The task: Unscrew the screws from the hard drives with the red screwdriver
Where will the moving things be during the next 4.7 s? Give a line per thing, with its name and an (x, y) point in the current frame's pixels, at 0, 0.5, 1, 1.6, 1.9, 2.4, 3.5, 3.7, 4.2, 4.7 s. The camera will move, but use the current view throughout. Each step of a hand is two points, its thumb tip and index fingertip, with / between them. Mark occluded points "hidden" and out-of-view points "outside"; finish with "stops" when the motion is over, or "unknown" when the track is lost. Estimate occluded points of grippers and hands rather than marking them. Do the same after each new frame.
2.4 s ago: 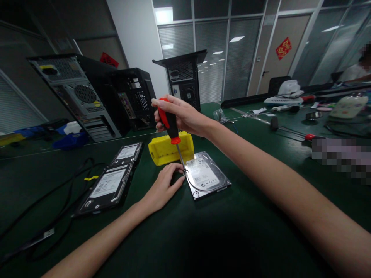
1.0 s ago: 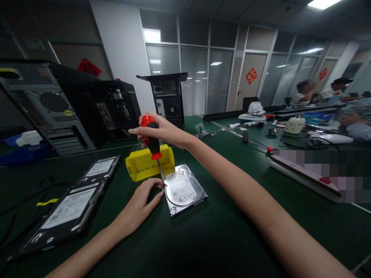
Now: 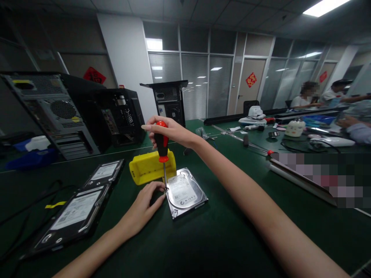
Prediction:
red and black screwdriver: (163, 154) (159, 155) (156, 155) (157, 156) (159, 155) (155, 155) stops
right hand: (145, 129)/(150, 130) (142, 139)/(146, 133) (139, 136)/(148, 135) (136, 135)/(148, 141) (140, 136)/(147, 130) (141, 127)/(142, 130) (149, 120)/(140, 134) (145, 121)/(144, 138) (153, 119)/(148, 140) (155, 119)/(143, 137)

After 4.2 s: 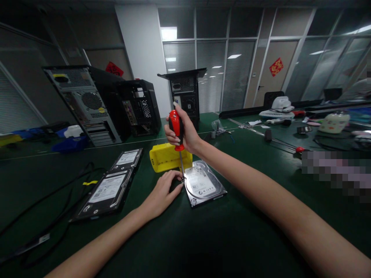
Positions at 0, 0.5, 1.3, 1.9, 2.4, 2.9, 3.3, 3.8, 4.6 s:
right hand: (176, 106)/(171, 127) (178, 106)/(166, 124) (168, 112)/(170, 129) (169, 111)/(169, 123) (179, 106)/(165, 121) (175, 108)/(167, 125) (168, 112)/(168, 124) stops

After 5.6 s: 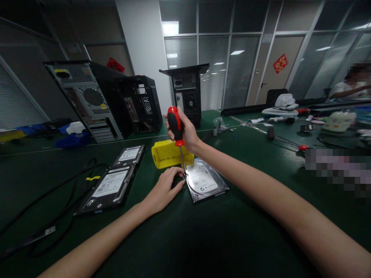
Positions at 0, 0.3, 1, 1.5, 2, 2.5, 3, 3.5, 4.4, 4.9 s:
red and black screwdriver: (179, 139) (179, 139) (181, 138) (182, 137) (182, 139) (185, 138) (181, 138) (183, 140) (186, 140) (187, 140)
right hand: (179, 107)/(169, 118) (171, 109)/(172, 118) (169, 112)/(174, 119) (170, 111)/(172, 118) (168, 110)/(170, 120) (170, 114)/(174, 116) (172, 115)/(172, 111) (162, 123)/(173, 111) (176, 117)/(174, 112) (176, 117)/(180, 112)

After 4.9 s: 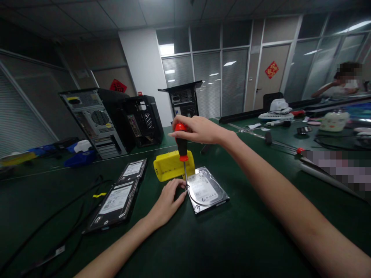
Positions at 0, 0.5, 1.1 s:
right hand: (172, 136)/(176, 130) (167, 137)/(166, 133) (164, 140)/(166, 134)

